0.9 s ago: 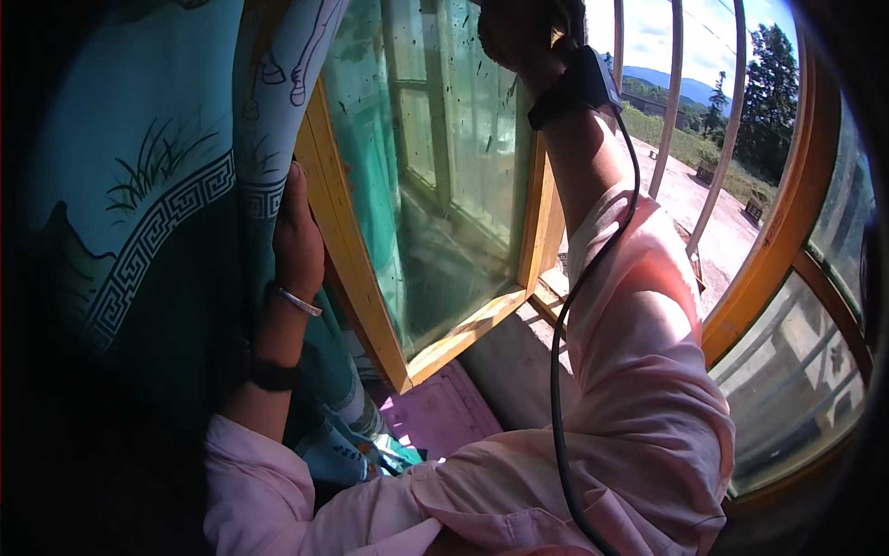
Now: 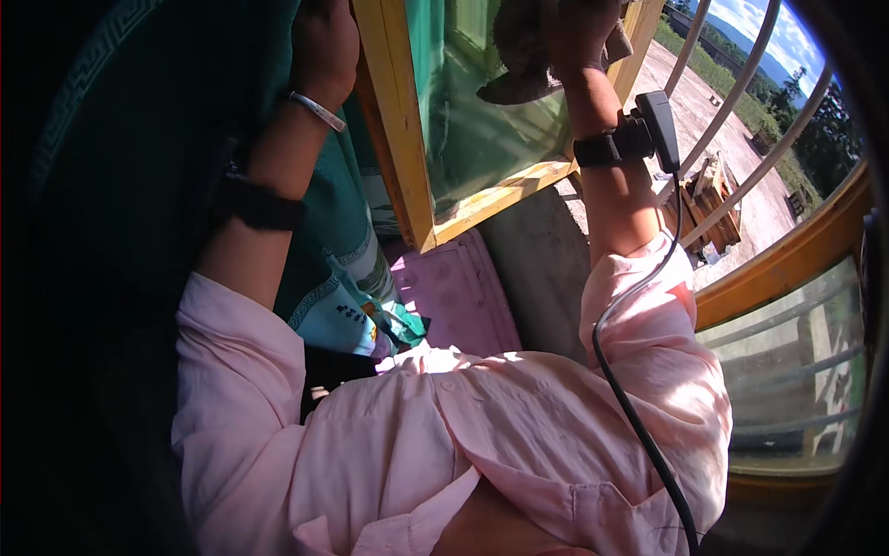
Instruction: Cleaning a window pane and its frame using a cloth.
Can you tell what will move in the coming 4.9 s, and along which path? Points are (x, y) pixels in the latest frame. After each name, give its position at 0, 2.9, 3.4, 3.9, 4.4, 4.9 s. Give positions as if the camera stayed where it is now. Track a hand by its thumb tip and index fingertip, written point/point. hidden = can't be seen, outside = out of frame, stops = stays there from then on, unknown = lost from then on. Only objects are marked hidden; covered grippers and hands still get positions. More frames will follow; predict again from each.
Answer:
grey-brown cleaning cloth: (525, 53) (451, 231) (517, 358) (533, 406) (539, 358) (511, 297)
right hand: (532, 11)/(539, 6) (446, 263)/(449, 247) (507, 366)/(517, 353) (527, 412)/(536, 408) (537, 375)/(538, 353) (736, 248)/(740, 238)

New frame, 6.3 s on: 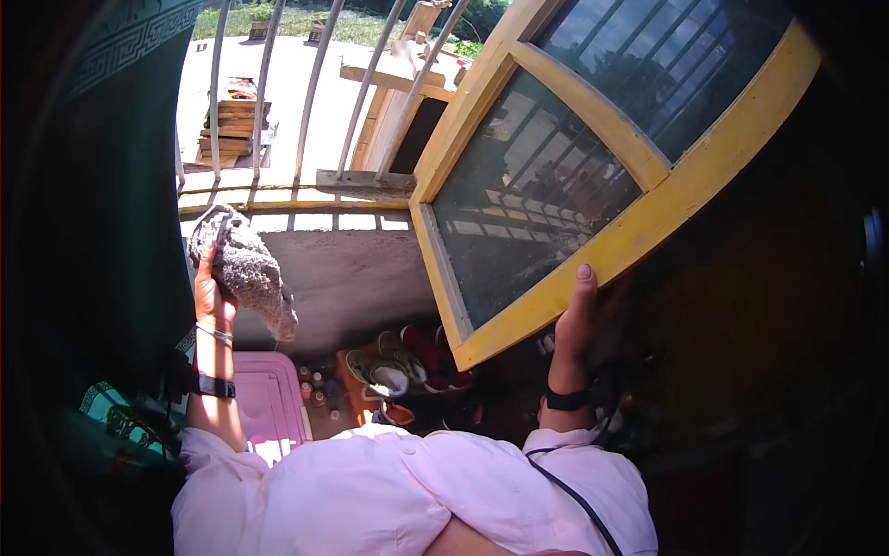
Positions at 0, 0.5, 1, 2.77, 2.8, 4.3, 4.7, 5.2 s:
grey-brown cleaning cloth: (247, 268) (384, 176) (437, 192) (559, 207) (548, 214) (577, 145) (538, 241) (478, 228)
yellow wooden window sash: (590, 125) (582, 142) (593, 157) (600, 152) (605, 153) (626, 162) (602, 162) (595, 183)
left hand: (210, 244)/(225, 233) (377, 153)/(381, 148) (463, 200)/(454, 190) (575, 248)/(588, 224) (569, 258)/(585, 236) (614, 201)/(615, 174) (557, 258)/(571, 241) (497, 217)/(495, 184)
right hand: (585, 274)/(625, 248) (582, 261)/(625, 231) (582, 267)/(615, 232) (597, 263)/(619, 238) (598, 262)/(621, 238) (604, 259)/(622, 239) (602, 257)/(620, 240) (609, 256)/(613, 236)

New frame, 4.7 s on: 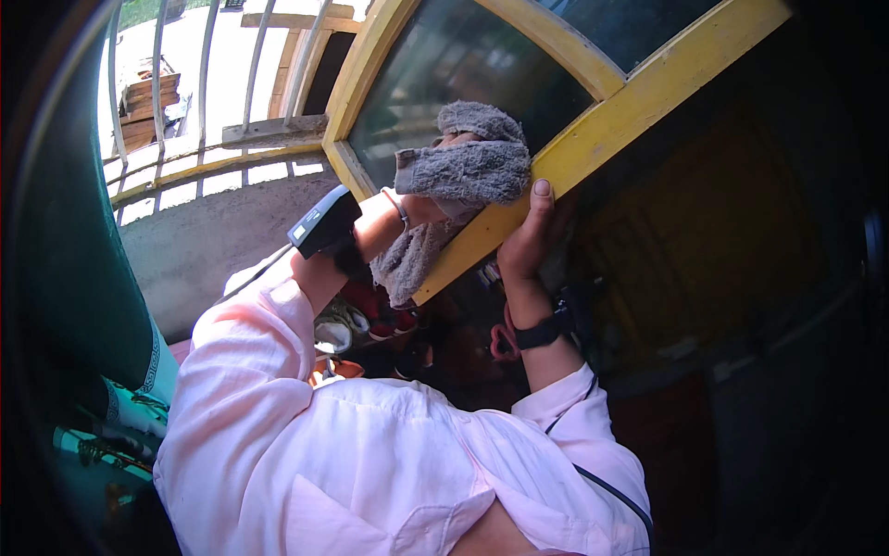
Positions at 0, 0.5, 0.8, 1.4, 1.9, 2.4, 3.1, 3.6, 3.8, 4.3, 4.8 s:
grey-brown cleaning cloth: (465, 167) (394, 160) (451, 95) (378, 192) (369, 116) (377, 167) (372, 75) (420, 223) (442, 138) hidden outside
yellow wooden window sash: (542, 76) (536, 106) (547, 108) (525, 106) (537, 113) (542, 107) (532, 102) (529, 49) (534, 41) (556, 32) (565, 51)
left hand: (491, 185)/(505, 164) (416, 144)/(410, 106) (484, 135)/(484, 110) (420, 189)/(427, 170) (399, 122)/(401, 104) (407, 176)/(413, 157) (394, 78)/(399, 61) (420, 219)/(428, 197) (449, 125)/(451, 98) unknown
right hand: (545, 181)/(566, 161) (554, 180)/(558, 157) (541, 169)/(559, 144) (560, 180)/(546, 154) (563, 186)/(539, 160) (564, 186)/(541, 163) (559, 185)/(544, 147) (553, 194)/(532, 164) (555, 200)/(541, 169) (525, 200)/(504, 176) (515, 196)/(512, 178)

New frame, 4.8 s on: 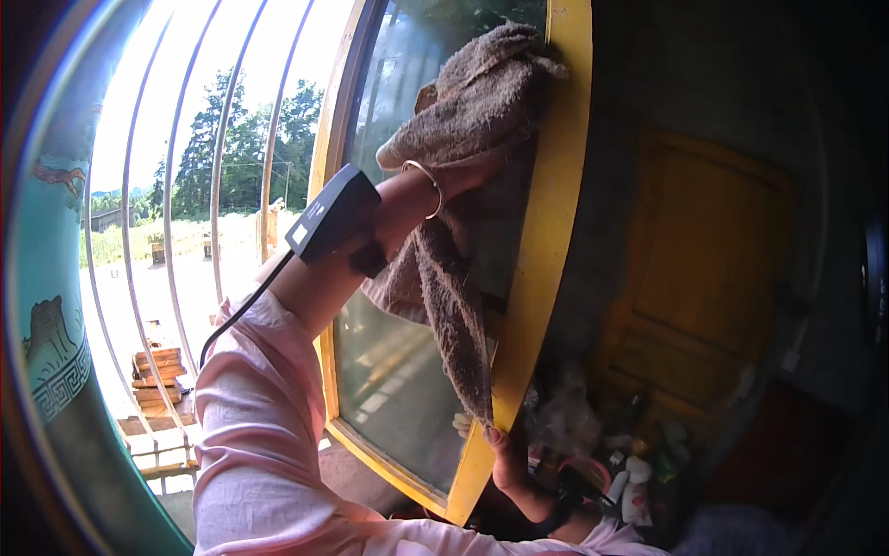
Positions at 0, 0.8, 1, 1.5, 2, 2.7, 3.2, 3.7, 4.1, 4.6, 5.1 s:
grey-brown cleaning cloth: (465, 122) (371, 109) (349, 193) (346, 156) (377, 147) (437, 261) (389, 234) (516, 301) (334, 212) (390, 245) (446, 268)
yellow wooden window sash: (465, 264) (431, 261) (423, 267) (416, 272) (421, 270) (435, 312) (449, 289) (419, 273) (430, 294) (436, 306) (418, 301)
left hand: (508, 137)/(510, 96) (387, 71)/(390, 60) (375, 179)/(379, 168) (354, 115)/(362, 107) (402, 125)/(412, 113) (444, 293)/(454, 260) (456, 116)/(454, 93) (522, 293)/(527, 250) (346, 176)/(342, 151) (400, 252)/(407, 222) (439, 265)/(455, 234)
right hand: (485, 431)/(481, 409) (471, 447)/(470, 421) (471, 451)/(473, 422) (463, 455)/(466, 424) (474, 452)/(480, 420) (492, 423)/(486, 399) (493, 423)/(483, 401) (488, 423)/(506, 396) (490, 424)/(484, 403) (478, 438)/(476, 413) (490, 430)/(492, 401)

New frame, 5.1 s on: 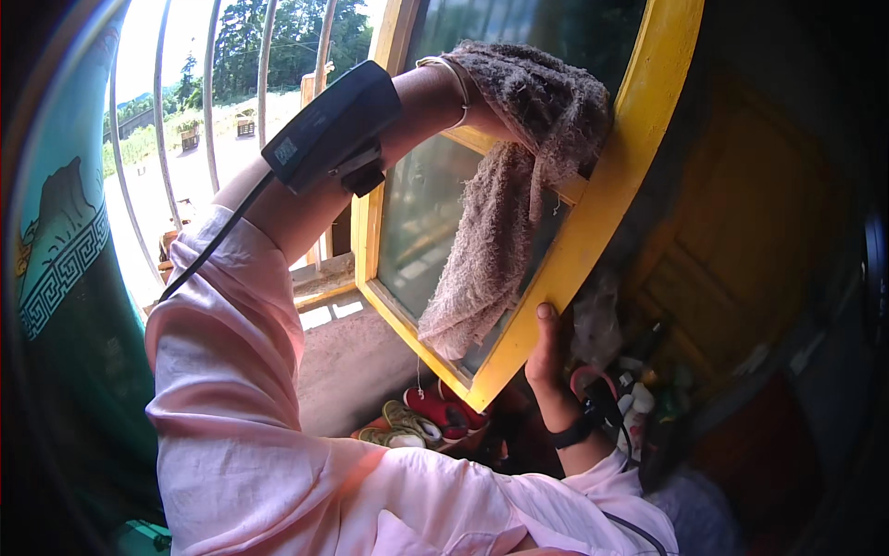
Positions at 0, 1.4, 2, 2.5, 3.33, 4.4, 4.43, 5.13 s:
grey-brown cleaning cloth: (528, 132) (520, 125) (452, 130) (418, 14) hidden hidden hidden hidden
yellow wooden window sash: (493, 160) (513, 159) (511, 156) (499, 152) (505, 149) (515, 158) (511, 156) (507, 154)
left hand: (522, 127)/(541, 101) (521, 141)/(539, 109) (455, 102)/(457, 68) (460, 13)/outside unknown
right hand: (545, 306)/(548, 279) (545, 298)/(547, 280) (545, 301)/(544, 282) (533, 314)/(534, 292) (530, 315)/(534, 294) (539, 304)/(543, 283) (539, 305)/(543, 284) (520, 320)/(531, 296)

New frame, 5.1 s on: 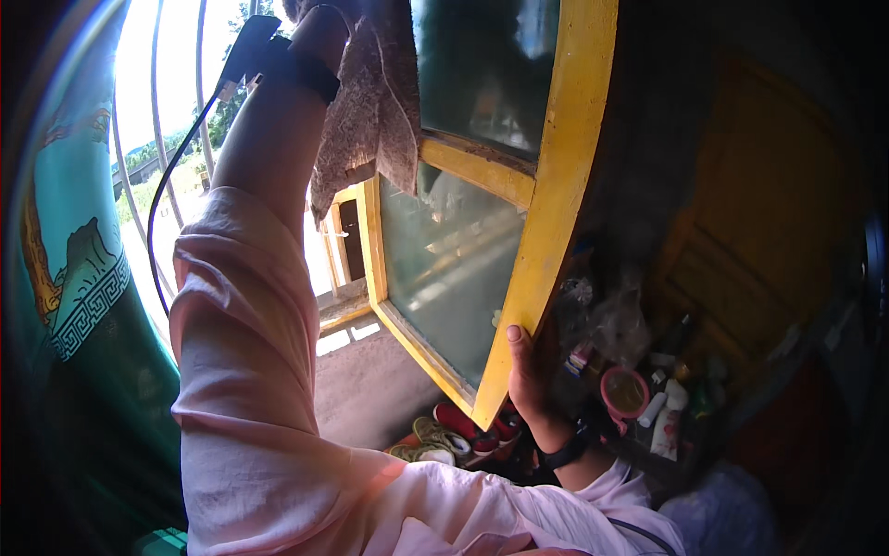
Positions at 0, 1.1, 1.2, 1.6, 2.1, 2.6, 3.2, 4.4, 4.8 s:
grey-brown cleaning cloth: hidden hidden hidden hidden hidden hidden hidden (325, 455) (335, 475)
yellow wooden window sash: (479, 167) (459, 161) (456, 163) (466, 167) (476, 174) (470, 170) (484, 169) (314, 176) (306, 178)
right hand: (510, 329)/(523, 305) (504, 335)/(521, 307) (499, 338)/(517, 308) (506, 334)/(526, 302) (504, 338)/(525, 306) (508, 341)/(525, 310) (520, 329)/(535, 303) (428, 460)/(421, 408) (386, 502)/(349, 453)

